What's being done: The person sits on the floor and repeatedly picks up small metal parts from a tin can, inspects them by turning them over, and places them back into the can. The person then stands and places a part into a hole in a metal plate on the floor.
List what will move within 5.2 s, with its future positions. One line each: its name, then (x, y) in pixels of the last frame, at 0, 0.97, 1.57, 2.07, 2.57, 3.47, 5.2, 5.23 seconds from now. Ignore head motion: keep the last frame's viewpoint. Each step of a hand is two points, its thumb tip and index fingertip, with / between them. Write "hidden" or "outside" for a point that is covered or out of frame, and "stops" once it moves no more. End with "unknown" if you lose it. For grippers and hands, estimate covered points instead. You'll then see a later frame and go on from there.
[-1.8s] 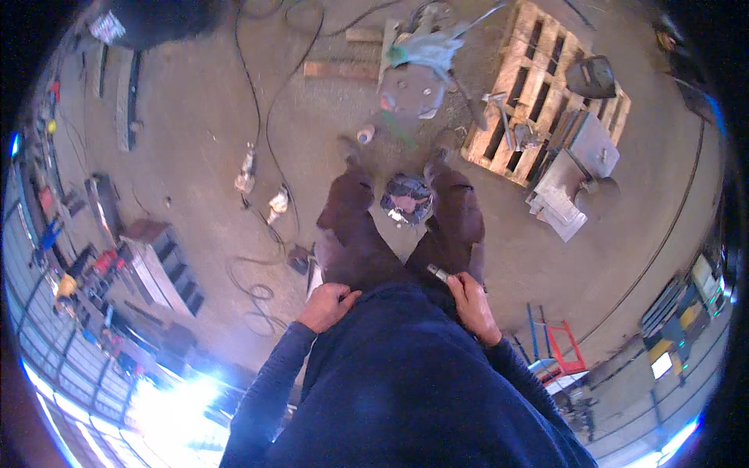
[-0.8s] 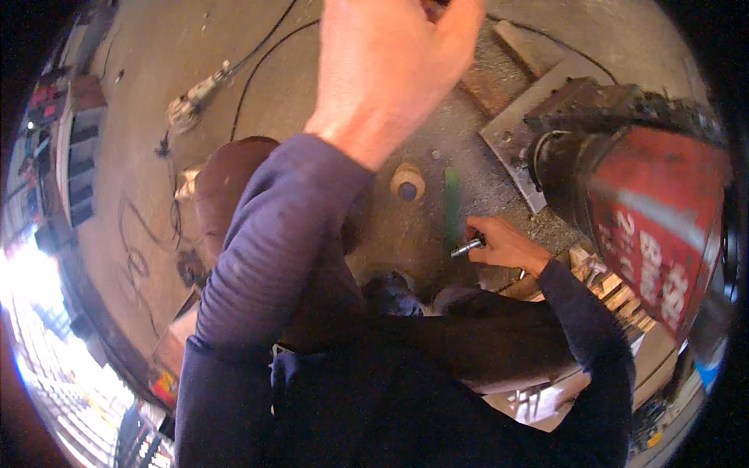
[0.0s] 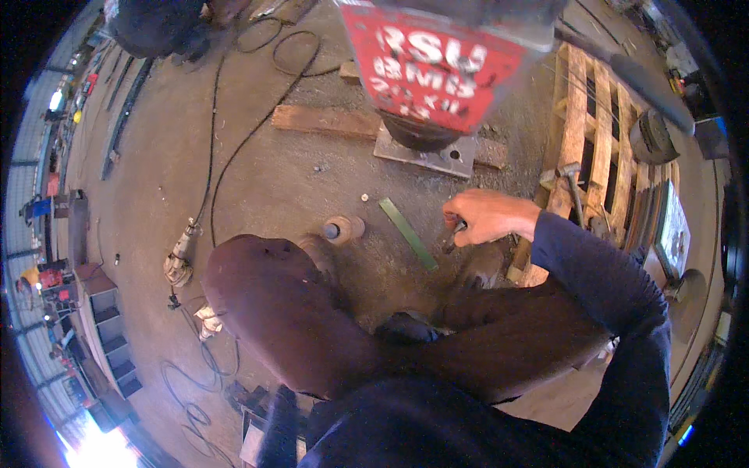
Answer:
cylindrical steel cutter bit: (454, 238) (298, 191) (317, 140) (398, 177) (394, 167) (407, 171) (420, 128) (418, 128)
spoked drill feed handle with black grips: (632, 76) (623, 60) (535, 106) (511, 119) (499, 70) (574, 117) (604, 124) (602, 122)
left hand: (267, 324)/(277, 333) (260, 176)/(277, 141) (304, 119)/(314, 102) (394, 171)/(391, 162) (403, 173)/(398, 155) (420, 179)/(405, 166) (426, 132)/(417, 118) (425, 132)/(417, 118)
right hand: (459, 239)/(458, 223) (642, 34)/(660, 56) unknown

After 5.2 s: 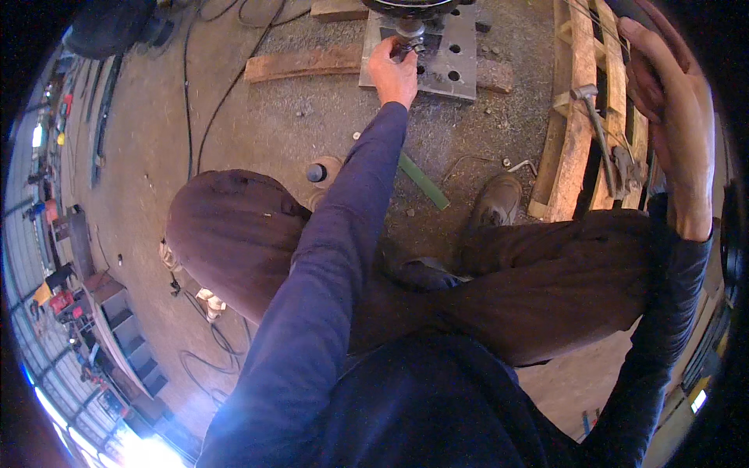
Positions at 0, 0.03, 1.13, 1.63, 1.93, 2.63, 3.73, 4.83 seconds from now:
spoked drill feed handle with black grips: (626, 14) (624, 12) (605, 8) (609, 13) (608, 10) (607, 12) (545, 35) outside
left hand: (411, 53)/(399, 40) (411, 53)/(398, 39) (410, 47)/(405, 38) (418, 48)/(407, 42) (416, 48)/(403, 43) (409, 49)/(404, 43) (417, 56)/(407, 47) (400, 65)/(391, 59)
right hand: (631, 32)/(622, 8) (630, 30)/(621, 6) (609, 37)/(606, 12) (611, 42)/(608, 15) (609, 40)/(607, 14) (610, 39)/(598, 20) (534, 66)/(541, 74) (489, 9)/(501, 3)

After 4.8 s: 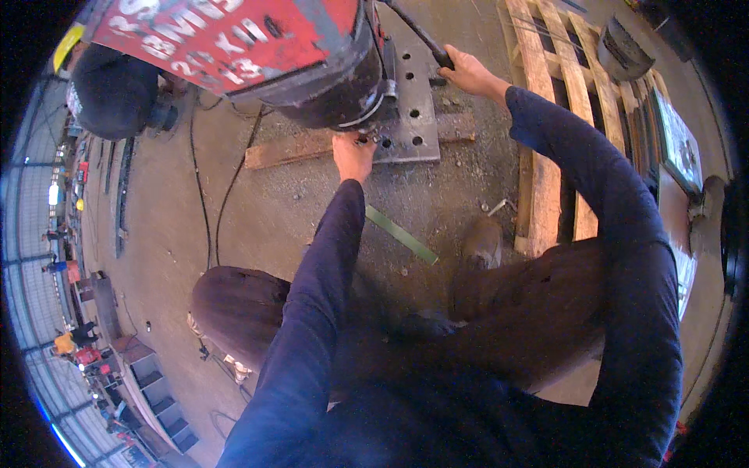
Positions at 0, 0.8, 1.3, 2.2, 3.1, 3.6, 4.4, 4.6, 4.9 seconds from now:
cylindrical steel cutter bit: (362, 139) (370, 144) (368, 147) (378, 150) (374, 151) (374, 151) hidden hidden hidden
spoked drill feed handle with black grips: (428, 42) (471, 84) (442, 77) (437, 118) stops
L-shaped steel hex key: (501, 206) (501, 206) (501, 206) (501, 206) (490, 209) (478, 197) (391, 159) stops
left hand: (374, 142)/(365, 138) (372, 151)/(358, 140) (371, 153)/(356, 139) (271, 148)/(258, 132) (232, 137)/(223, 127) (256, 142)/(240, 144) (406, 159)/(407, 168) stops
right hand: (437, 69)/(447, 58) outside outside (380, 145)/(390, 144) (501, 197)/(501, 195) (495, 203)/(494, 190) (402, 179)/(413, 172) stops

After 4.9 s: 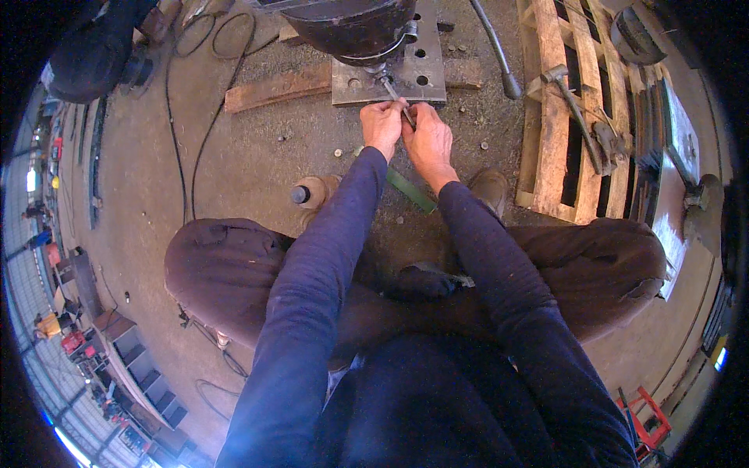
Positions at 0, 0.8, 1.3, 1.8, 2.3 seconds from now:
L-shaped steel hex key: (396, 96) (409, 111) (377, 114) (391, 99) (388, 104)
left hand: (405, 100)/(406, 106) (392, 99)/(395, 106) (360, 119)/(367, 119) (368, 116)/(379, 113) (356, 118)/(366, 115)
right hand: (402, 121)/(414, 113) (419, 116)/(429, 115) (389, 104)/(392, 105) (392, 100)/(398, 98) (389, 97)/(394, 100)

